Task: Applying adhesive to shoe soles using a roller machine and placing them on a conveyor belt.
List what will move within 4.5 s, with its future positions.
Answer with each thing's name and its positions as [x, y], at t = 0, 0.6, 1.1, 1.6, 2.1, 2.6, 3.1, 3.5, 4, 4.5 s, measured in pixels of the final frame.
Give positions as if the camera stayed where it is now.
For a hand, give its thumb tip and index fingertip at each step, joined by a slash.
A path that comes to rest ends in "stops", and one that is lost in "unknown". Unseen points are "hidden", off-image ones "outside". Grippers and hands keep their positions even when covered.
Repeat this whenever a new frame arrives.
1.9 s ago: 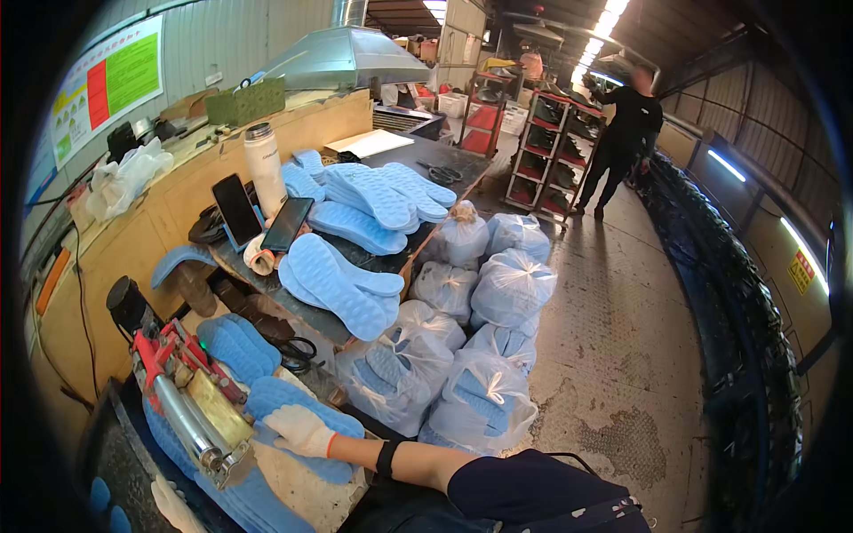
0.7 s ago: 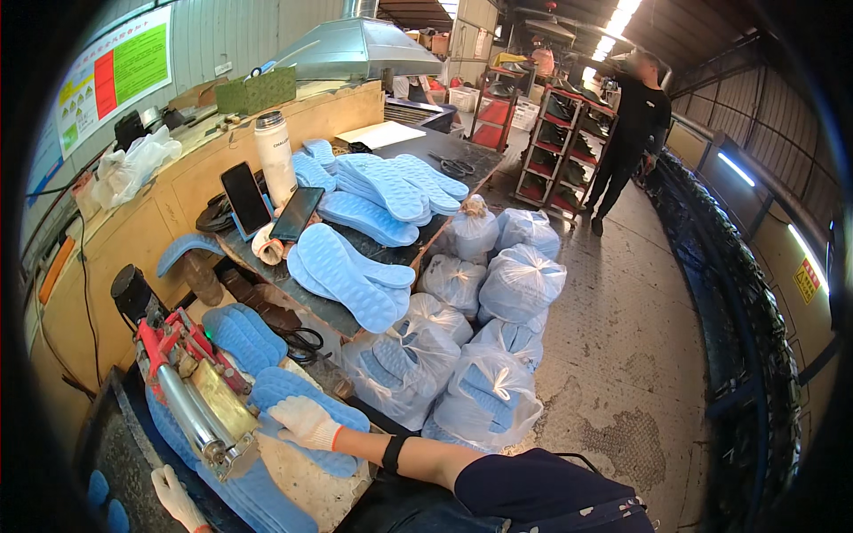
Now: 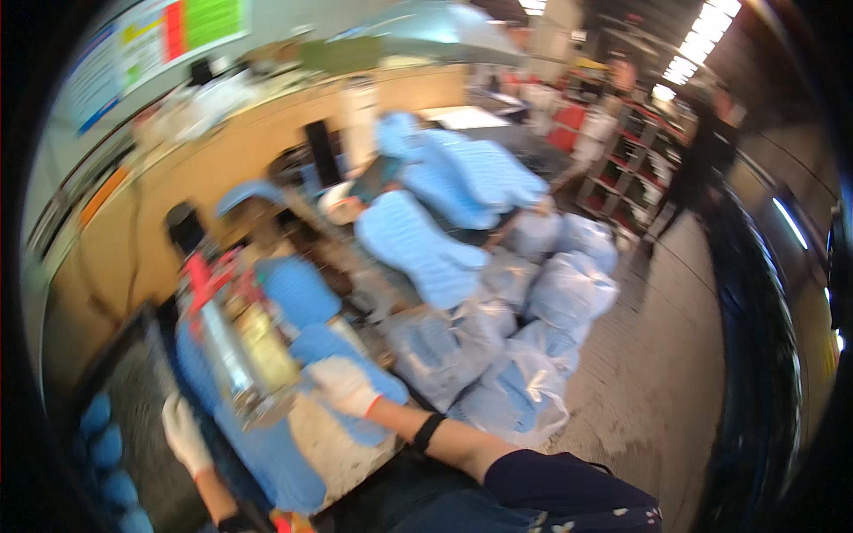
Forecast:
blue shoe sole: [349, 366] [344, 359] [270, 327] [259, 344] [271, 425] [177, 471] [162, 493] stops
blue shoe sole: hidden [245, 470] [245, 470] [245, 470] [246, 471] [248, 471] [318, 423] [324, 323] [249, 329] [247, 357]
left hand: [179, 401]/[173, 392] [185, 403]/[185, 400] [163, 378]/[165, 341] [197, 379]/[199, 352] [233, 431]/[253, 418] [145, 494]/[153, 471] [171, 499]/[158, 502] [188, 522]/[170, 507] [168, 435]/[162, 395] [197, 388]/[199, 365]
right hand: [315, 390]/[313, 375] [338, 347]/[334, 328] [303, 334]/[267, 321] [337, 362]/[335, 363] [314, 395]/[315, 390] [291, 433]/[264, 402] [343, 387]/[336, 376] [378, 304]/[354, 295] [272, 295]/[249, 300] [335, 336]/[326, 329]

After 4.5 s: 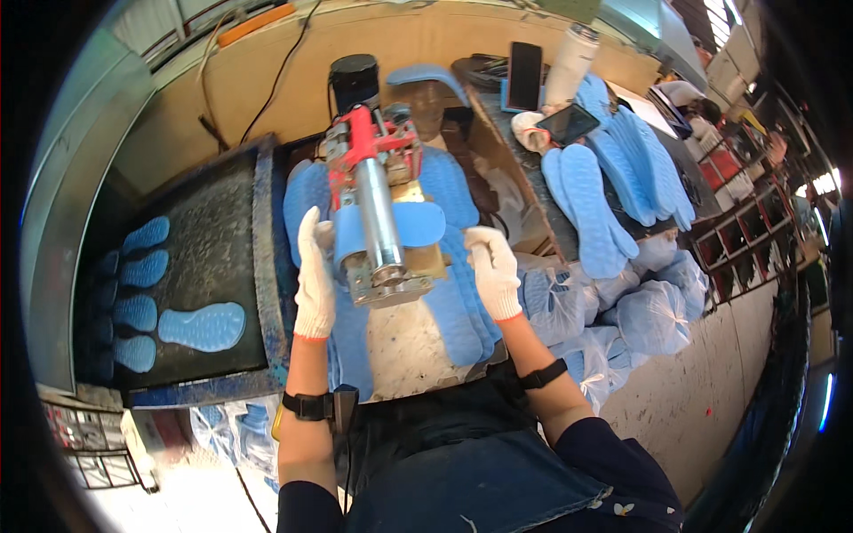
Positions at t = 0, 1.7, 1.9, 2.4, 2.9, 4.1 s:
blue shoe sole: [389, 228] [194, 284] stops
blue shoe sole: [456, 320] [463, 322] [463, 324] [468, 239] [383, 224] [320, 329]
left hand: [305, 237]/[313, 214] [242, 277]/[238, 264] [278, 299]/[267, 284] [276, 305]/[266, 288] [306, 239]/[313, 188] [237, 313]/[277, 281]
right hand: [473, 246]/[468, 236] [448, 293]/[461, 274] [448, 285]/[455, 268] [482, 227]/[477, 199] [473, 228]/[469, 206] [401, 305]/[395, 276]

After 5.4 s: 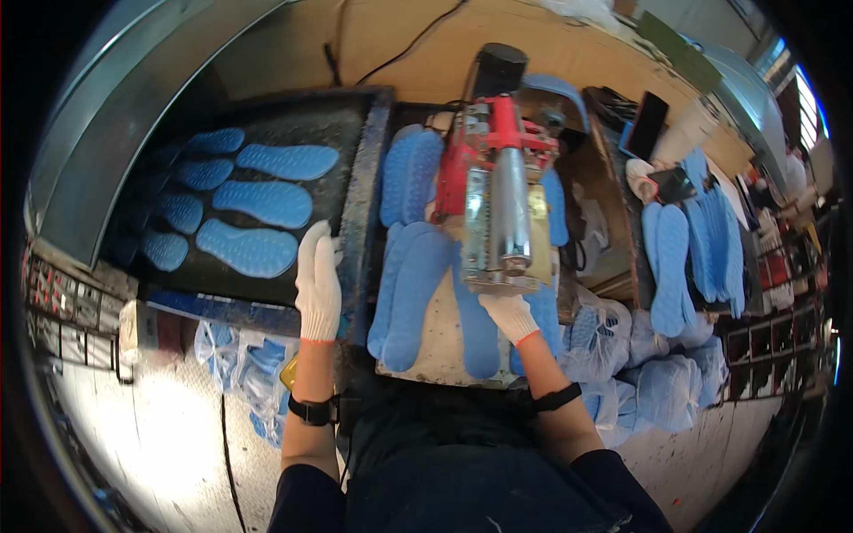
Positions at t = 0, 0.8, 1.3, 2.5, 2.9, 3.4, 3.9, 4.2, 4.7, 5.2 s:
blue shoe sole: [477, 326] [588, 257] [541, 208] [357, 235] [286, 125] stops
stack of blue shoe soles: [408, 296] [408, 296] [408, 296] [408, 296] [408, 296] [408, 294] [445, 325] [449, 330] [452, 339] [419, 347]
left hand: [318, 240]/[322, 223] [317, 250]/[325, 239] [413, 191]/[424, 155] [327, 179]/[347, 167] [287, 119]/[304, 129] [427, 254]/[394, 228] [450, 265]/[417, 235] [446, 273]/[429, 237] [447, 285]/[431, 254] [461, 289]/[457, 274]
right hand: [477, 298]/[479, 281] [588, 267]/[595, 231] [554, 193]/[541, 166] [517, 288]/[530, 275] [527, 284]/[527, 277] [515, 290]/[547, 263] [502, 297]/[539, 258] [502, 289]/[526, 264] [484, 291]/[506, 260] [483, 301]/[482, 303]

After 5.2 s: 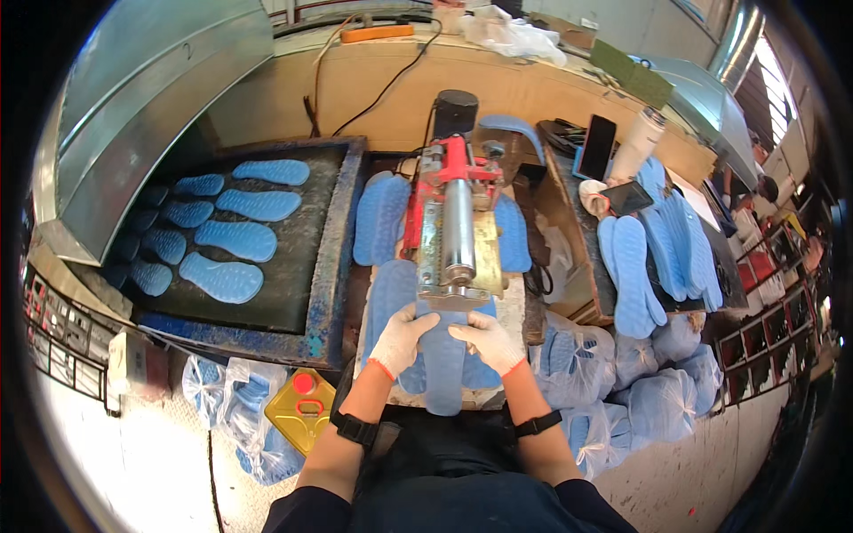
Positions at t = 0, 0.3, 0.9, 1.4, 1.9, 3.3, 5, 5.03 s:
stained blue shoe sole: hidden [411, 224] [374, 319] [401, 224] [386, 249] [383, 283] [370, 277] [369, 276]
blue shoe sole: [444, 362] [408, 342] stops
left hand: [430, 315]/[427, 303] [398, 245]/[407, 217] [386, 278]/[411, 245] [407, 239]/[406, 225] [395, 263]/[396, 247] [410, 292]/[407, 278] [328, 246]/[348, 241] [329, 246]/[349, 241]

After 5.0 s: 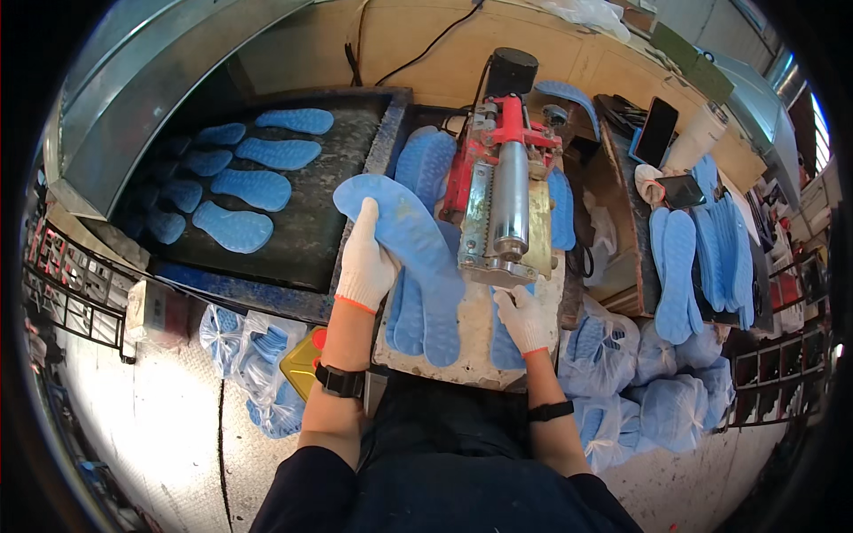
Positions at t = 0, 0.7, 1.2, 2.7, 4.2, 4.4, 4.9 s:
stained blue shoe sole: [404, 236] [407, 195] [389, 180] [412, 229] hidden hidden hidden
left hand: [363, 200]/[385, 196] [419, 214]/[426, 198] [401, 197]/[401, 184] [386, 211]/[398, 191] [382, 290]/[392, 283] [356, 222]/[355, 216] [360, 226]/[354, 210]
right hand: [499, 295]/[499, 297] [497, 295]/[498, 295] [498, 297]/[499, 301] [498, 297]/[500, 299] [524, 303]/[500, 293] [540, 299]/[522, 289] [541, 304]/[530, 288]

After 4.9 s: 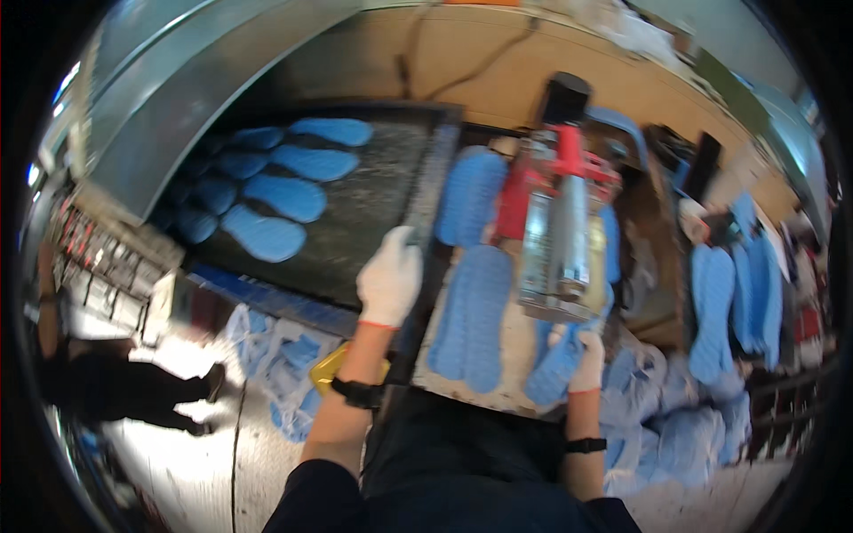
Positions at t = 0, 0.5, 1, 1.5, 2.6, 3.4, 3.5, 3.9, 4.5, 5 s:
blue shoe sole: [560, 362] [607, 251] [584, 246] [530, 237] [384, 238] [367, 248] stops
blue shoe sole: [485, 317] [485, 317] [485, 317] [485, 317] [472, 332] [627, 278] [629, 265] [605, 261] [515, 250] [427, 278]
left hand: [411, 247]/[405, 229] [441, 252]/[447, 221] [529, 204]/[533, 166] [471, 258]/[480, 250] [369, 255]/[344, 251] [379, 281]/[373, 246] [408, 274]/[406, 231] [543, 196]/[534, 160] [512, 271]/[512, 247] [396, 220]/[438, 219]
right hand: [581, 335]/[571, 318] [634, 279]/[630, 235] [649, 317]/[644, 304] [554, 327]/[556, 320] [499, 308]/[519, 283] [639, 297]/[642, 269] [638, 288]/[633, 256] [625, 290]/[635, 265] [557, 319]/[563, 300] [558, 317]/[561, 298]

